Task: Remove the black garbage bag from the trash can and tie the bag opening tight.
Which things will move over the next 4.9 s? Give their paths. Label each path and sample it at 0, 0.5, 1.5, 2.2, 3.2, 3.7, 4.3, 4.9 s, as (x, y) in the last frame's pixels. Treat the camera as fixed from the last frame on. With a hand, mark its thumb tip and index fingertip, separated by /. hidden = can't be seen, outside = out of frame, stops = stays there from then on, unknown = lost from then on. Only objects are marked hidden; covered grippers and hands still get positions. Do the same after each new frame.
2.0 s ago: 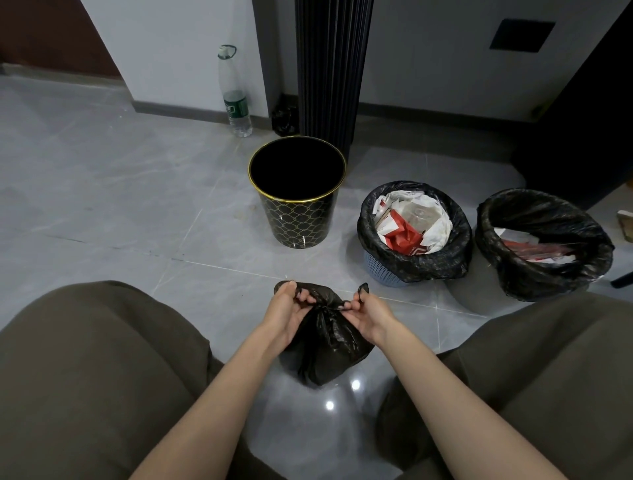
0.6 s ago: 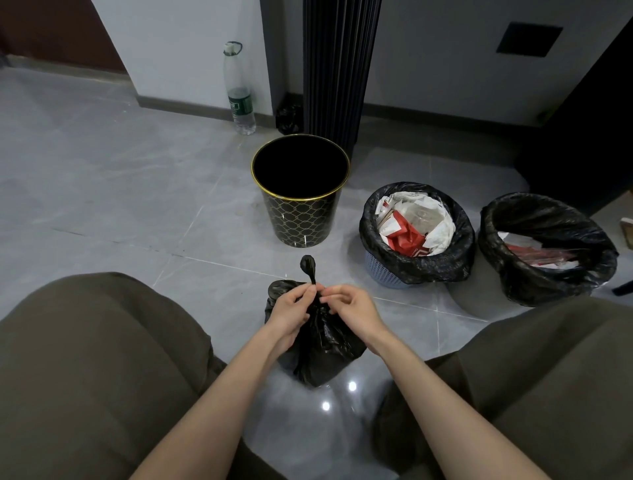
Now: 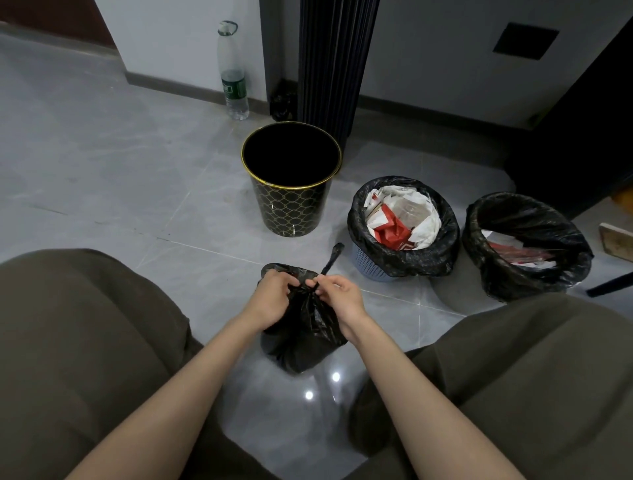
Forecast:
black garbage bag: (302, 327) (306, 325) (299, 338) (311, 331) (302, 330) (297, 322) (293, 314) (292, 316)
left hand: (279, 283)/(295, 280) (302, 295)/(289, 294) (304, 271)/(294, 288) (297, 295)/(296, 297) (293, 273)/(315, 261) (293, 272)/(297, 278) (297, 282)/(304, 277) (295, 280)/(300, 280)
right hand: (318, 278)/(315, 282) (319, 275)/(321, 281) (302, 305)/(304, 316) (312, 288)/(311, 291) (324, 305)/(318, 307) (309, 290)/(307, 292) (307, 283)/(304, 285) (302, 287)/(299, 287)

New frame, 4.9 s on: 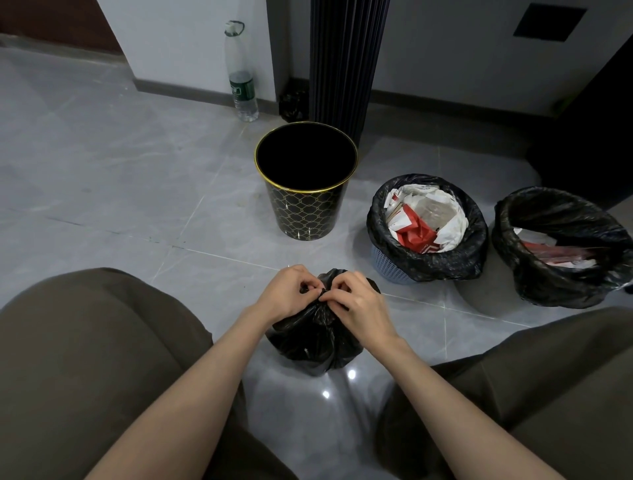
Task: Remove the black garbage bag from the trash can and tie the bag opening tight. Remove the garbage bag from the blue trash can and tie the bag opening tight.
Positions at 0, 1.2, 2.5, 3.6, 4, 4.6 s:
black garbage bag: (316, 329) (322, 324) (315, 318) (287, 239) (272, 231) (288, 232)
left hand: (318, 290)/(323, 290) (309, 288)/(314, 287) (292, 322)/(290, 292) (263, 223)/(252, 188) (327, 211)/(325, 173) (381, 261)/(376, 244)
right hand: (327, 297)/(323, 298) (355, 292)/(372, 304) (333, 315)/(333, 279) (305, 229)/(307, 200) (382, 239)/(387, 219) (435, 285)/(418, 265)

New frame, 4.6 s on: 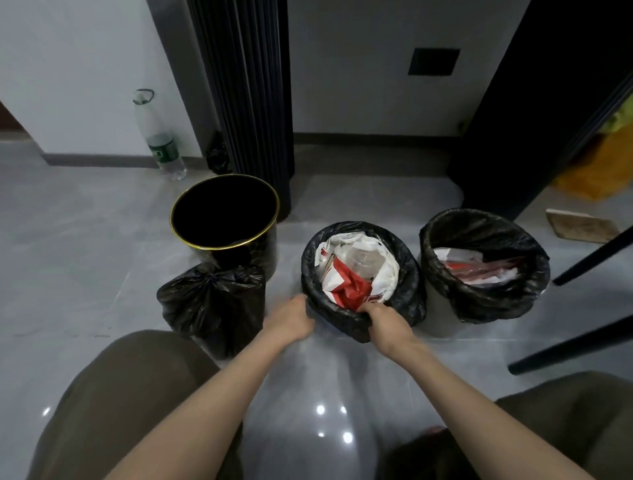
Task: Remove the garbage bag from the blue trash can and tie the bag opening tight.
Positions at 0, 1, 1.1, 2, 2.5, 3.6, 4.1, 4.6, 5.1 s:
black garbage bag with red and white trash: (362, 279) (350, 300) (344, 301) (328, 310) (330, 308) (340, 312) (337, 311) stops
left hand: (313, 319)/(308, 299) (298, 334)/(295, 334) (293, 333)/(291, 335) (271, 328)/(269, 343) (267, 322)/(265, 332) (285, 280)/(286, 295) (294, 277)/(289, 287) (272, 277)/(276, 275) (275, 285)/(284, 278)
right hand: (375, 329)/(356, 310) (366, 359)/(349, 348) (361, 362)/(342, 349) (387, 330)/(381, 327) (390, 334)/(389, 339) (404, 290)/(390, 302) (400, 281)/(388, 270) (371, 293)/(383, 289) (390, 275)/(376, 278)

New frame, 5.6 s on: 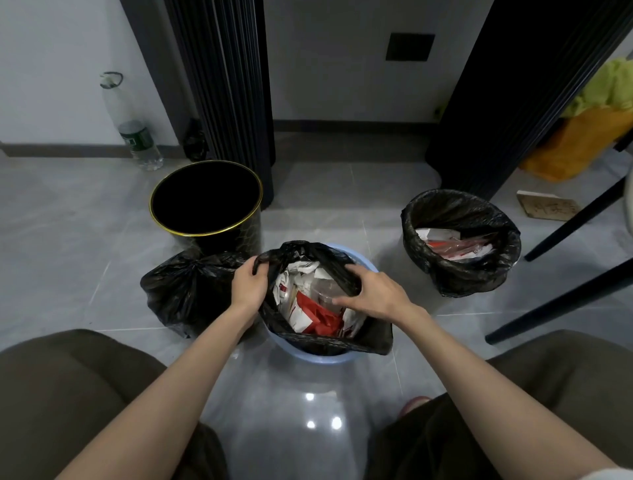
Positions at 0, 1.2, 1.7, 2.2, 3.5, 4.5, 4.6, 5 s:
black garbage bag with red and white trash: (318, 299) (323, 310) (323, 305) (323, 306) (346, 266) (420, 319) (418, 327) (421, 360)
blue mesh trash can: (318, 357) (318, 357) (318, 357) (318, 357) (341, 328) (339, 229) stops
left hand: (264, 258)/(273, 259) (273, 335)/(288, 304) (292, 309)/(294, 316) (296, 308)/(295, 313) (312, 307)/(315, 307) (359, 272)/(353, 269) (366, 278)/(363, 269) (424, 313)/(421, 282)
right hand: (334, 295)/(345, 270) (363, 345)/(355, 342) (344, 310)/(343, 305) (313, 328)/(302, 328) (383, 223)/(372, 231) (456, 264)/(449, 280) (453, 279)/(452, 297) (435, 326)/(427, 330)

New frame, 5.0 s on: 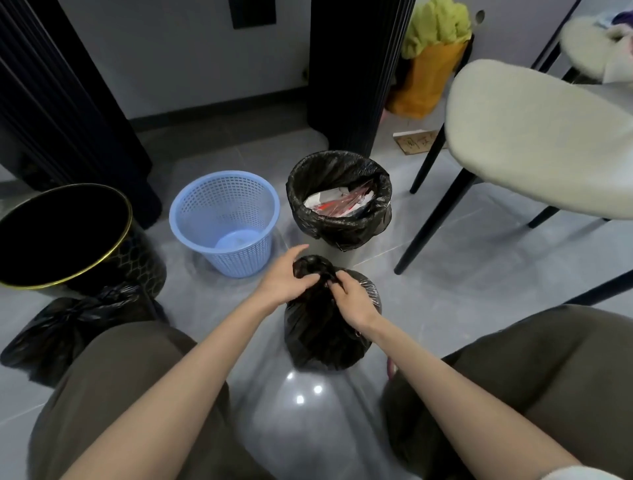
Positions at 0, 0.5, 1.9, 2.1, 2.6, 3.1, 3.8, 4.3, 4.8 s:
black garbage bag with red and white trash: (327, 317) (325, 310) (314, 323) (320, 328) (307, 336) (310, 343) (316, 349) stops
left hand: (316, 276)/(309, 248) (254, 265)/(265, 257) (267, 265)/(277, 270) (272, 270)/(286, 270) (272, 273)/(285, 270) (259, 269)/(269, 264) (283, 317)/(285, 329) (280, 306)/(286, 319) (288, 300)/(293, 302)
right hand: (331, 283)/(327, 289) (381, 290)/(389, 285) (298, 309)/(287, 266) (269, 322)/(274, 288) (281, 320)/(274, 322) (280, 323)/(283, 332) (292, 323)/(301, 315) (294, 319)/(302, 319) (292, 320)/(297, 320)

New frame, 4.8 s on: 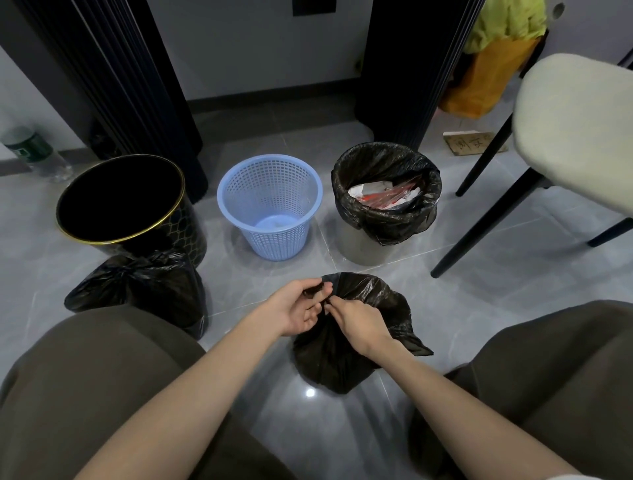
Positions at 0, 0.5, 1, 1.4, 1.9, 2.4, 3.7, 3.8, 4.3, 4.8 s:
black garbage bag with red and white trash: (344, 336) (347, 333) (323, 333) (304, 329) (256, 333) (257, 333) (253, 344) (252, 345) (276, 352) (263, 345)
left hand: (325, 284)/(331, 287) (321, 293)/(312, 306) (292, 252)/(305, 253) (262, 281)/(257, 289) (226, 258)/(241, 267) (225, 265)/(243, 270) (299, 339)/(274, 262) (302, 329)/(282, 269) (285, 312)/(280, 308) (285, 322)/(279, 315)
right hand: (327, 305)/(330, 307) (338, 295)/(340, 304) (310, 298)/(308, 310) (295, 287)/(292, 302) (267, 331)/(259, 289) (329, 274)/(318, 270) (292, 296)/(282, 306) (282, 304)/(278, 313) (301, 277)/(292, 289) (280, 319)/(295, 328)

